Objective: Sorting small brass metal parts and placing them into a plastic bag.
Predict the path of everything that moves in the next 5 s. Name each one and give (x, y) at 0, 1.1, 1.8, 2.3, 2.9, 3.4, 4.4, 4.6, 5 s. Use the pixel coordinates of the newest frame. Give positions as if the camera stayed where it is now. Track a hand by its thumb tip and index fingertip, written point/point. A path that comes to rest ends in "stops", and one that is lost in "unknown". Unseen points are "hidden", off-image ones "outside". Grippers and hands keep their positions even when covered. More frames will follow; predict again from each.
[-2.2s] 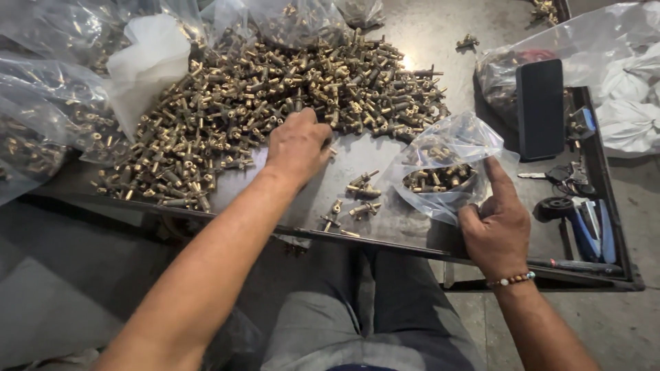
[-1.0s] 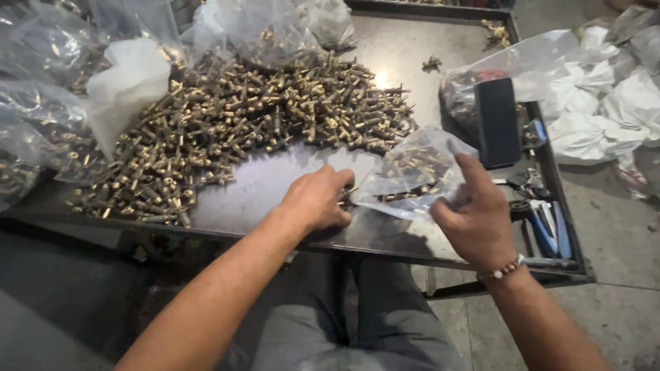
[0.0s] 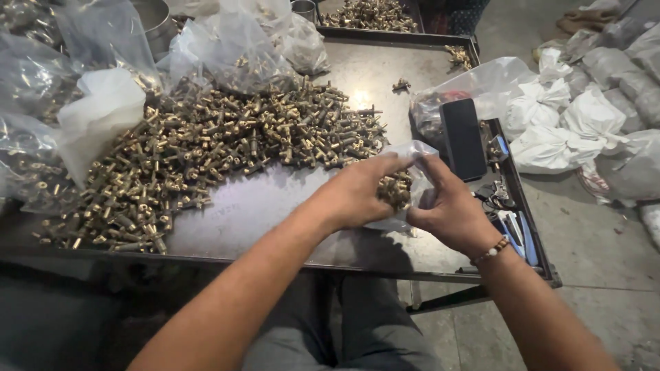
clear plastic bag of brass parts: (400, 188) (411, 126) (397, 105) (384, 94) stops
clear plastic bag: hidden hidden hidden hidden hidden hidden hidden (125, 112) (79, 105)
left hand: (393, 212)/(411, 158) (389, 45)/(370, 76) (338, 131)/(329, 134) (99, 108)/(81, 92) (115, 90)/(106, 87) (123, 89)/(119, 92) (131, 94)/(124, 88) (126, 97)/(123, 89) (79, 51)/(73, 46)
right hand: (404, 213)/(405, 160) (463, 89)/(468, 53) (437, 74)/(450, 50) (345, 240)/(349, 202) (338, 239)/(337, 210) (338, 239)/(336, 216) (340, 238)/(338, 220) stops

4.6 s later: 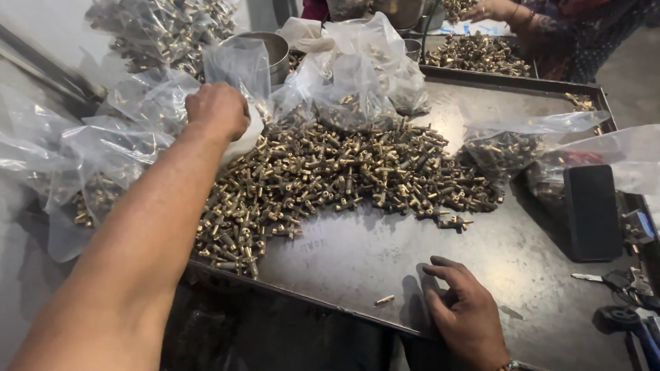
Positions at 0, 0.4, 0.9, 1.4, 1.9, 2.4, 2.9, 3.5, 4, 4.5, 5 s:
clear plastic bag: (237, 134) (204, 127) (328, 136) (401, 251) (435, 289) outside (548, 300) (517, 264) (519, 258) (520, 256) (516, 249)
handful of brass parts: hidden hidden hidden hidden hidden hidden hidden hidden hidden (350, 212) (363, 245)
left hand: (240, 121)/(239, 114) (213, 81)/(209, 76) (321, 57)/(327, 70) (383, 188)/(389, 182) (420, 220)/(413, 218) outside (470, 287)/(470, 284) (430, 265)/(432, 257) (409, 237)/(414, 226) (349, 222)/(348, 191) (338, 249)/(341, 214)
right hand: (426, 289)/(425, 268) (425, 290)/(428, 270) (406, 295)/(445, 229) (457, 284)/(448, 268) (504, 279)/(505, 294) (604, 314)/(643, 308) (465, 307)/(487, 313) (514, 274)/(530, 279) (489, 301)/(482, 265) (493, 298)/(495, 260) (490, 291)/(497, 255)

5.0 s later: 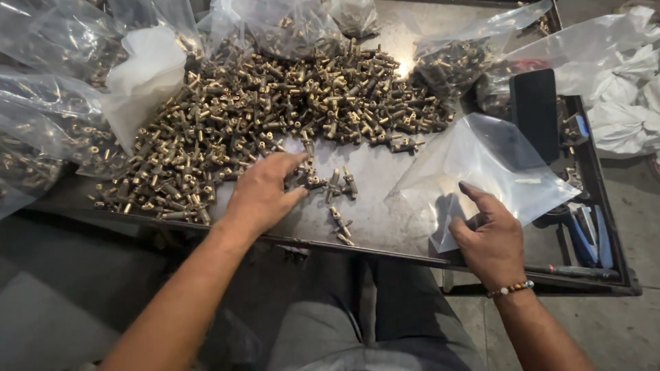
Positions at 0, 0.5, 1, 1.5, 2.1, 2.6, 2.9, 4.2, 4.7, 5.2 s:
clear plastic bag: (480, 177) (478, 177) (478, 179) (475, 179) (467, 182) (450, 183) (451, 188) (452, 181) stops
handful of brass parts: (330, 188) (331, 191) (337, 199) (342, 199) (357, 196) (417, 189) (417, 179) hidden hidden hidden
handful of brass parts: hidden hidden hidden hidden hidden hidden hidden (308, 205) (325, 214) (325, 214)
left hand: (305, 194)/(305, 157) (296, 189)/(301, 162) (321, 208)/(313, 190) (355, 232)/(335, 170) (366, 206)/(364, 186) (422, 171)/(423, 162) (402, 176)/(406, 153) (298, 191)/(293, 155) (301, 200)/(304, 171) (321, 160)/(308, 151)
right hand: (455, 219)/(463, 185) (451, 221)/(458, 187) (449, 221)/(455, 186) (450, 223)/(454, 188) (443, 215)/(447, 170) (413, 223)/(426, 163) (432, 215)/(447, 164) (445, 223)/(464, 185) stops

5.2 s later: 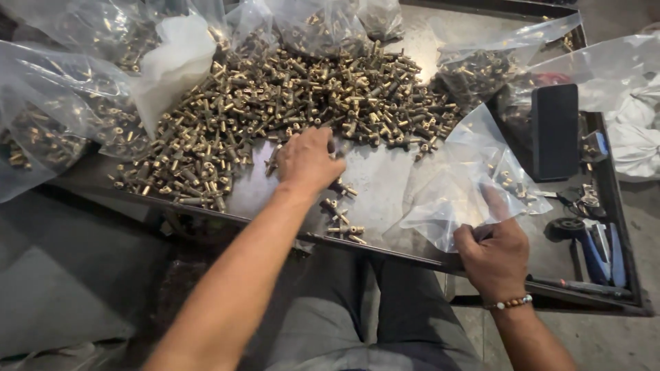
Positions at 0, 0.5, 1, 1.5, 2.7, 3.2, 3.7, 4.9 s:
clear plastic bag: (472, 182) (477, 183) (462, 182) (460, 177) (485, 185) (482, 182) (481, 183) (472, 179)
handful of brass parts: (339, 209) (343, 202) (339, 208) (386, 210) hidden hidden hidden hidden
handful of brass parts: hidden hidden hidden hidden (280, 167) (331, 189) (319, 191) (351, 182)
left hand: (340, 155)/(327, 145) (355, 224)/(354, 186) (343, 219)/(348, 199) (410, 198)/(422, 184) (273, 184)/(275, 160) (311, 210)/(308, 166) (316, 214)/(301, 177) (362, 201)/(363, 183)
right hand: (461, 227)/(483, 187) (464, 228)/(484, 187) (474, 208)/(487, 155) (471, 202)/(470, 134) (473, 226)/(499, 176) (472, 225)/(501, 172) (471, 223)/(501, 174) (486, 205)/(508, 139)

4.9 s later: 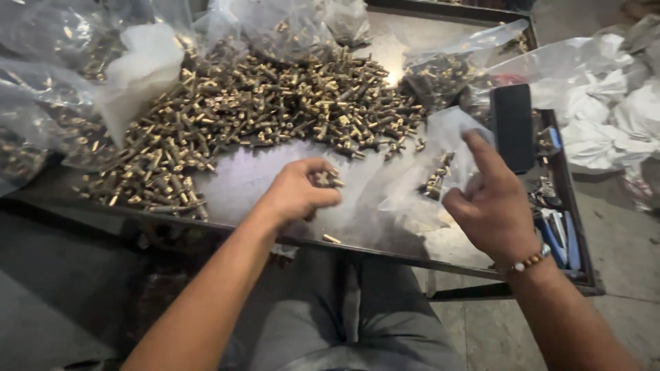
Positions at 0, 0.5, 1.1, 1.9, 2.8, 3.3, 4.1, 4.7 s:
clear plastic bag: (438, 170) (439, 144) (467, 155) (452, 175) (449, 175) (451, 175) (446, 165) (467, 149)
handful of brass parts: (326, 180) (456, 157) hidden hidden hidden hidden hidden hidden
handful of brass parts: hidden hidden hidden (294, 166) (324, 191) (325, 199) (349, 191) (463, 144)
left hand: (338, 198)/(338, 182) (460, 151)/(450, 127) (420, 182)/(422, 177) (278, 155)/(278, 126) (300, 184)/(317, 158) (297, 202)/(300, 181) (356, 201)/(360, 177) (476, 145)/(466, 134)
right hand: (452, 194)/(467, 131) (437, 192)/(457, 122) (491, 158)/(506, 105) (452, 214)/(463, 182) (449, 215)/(460, 181) (451, 214)/(460, 180) (462, 193)/(478, 129) (472, 195)/(480, 119)

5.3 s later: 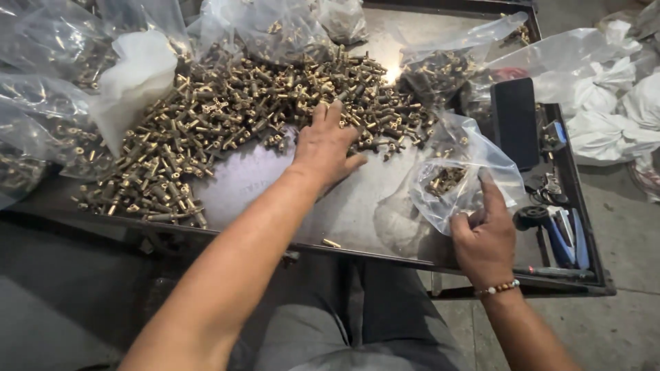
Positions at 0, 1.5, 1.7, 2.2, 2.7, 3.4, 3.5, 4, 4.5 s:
clear plastic bag: (461, 175) (453, 175) (453, 174) (443, 168) (466, 158) (452, 171) (449, 172) stops
handful of brass parts: hidden (312, 191) (321, 193) (332, 195) (439, 161) hidden hidden hidden hidden
handful of brass parts: hidden hidden hidden hidden hidden (332, 185) (319, 199) stops
left hand: (368, 158)/(364, 122) (297, 199)/(292, 173) (332, 216)/(328, 170) (336, 221)/(343, 196) (457, 168)/(463, 131) (332, 204)/(335, 173) (304, 215)/(315, 159) (297, 225)/(298, 192) (318, 204)/(307, 182)
right hand: (458, 215)/(483, 173) (454, 214)/(475, 173) (454, 213)/(474, 172) (461, 196)/(492, 126) (472, 182)/(497, 124) (458, 213)/(487, 166) (457, 213)/(485, 165) (453, 213)/(476, 168) (453, 214)/(477, 168)

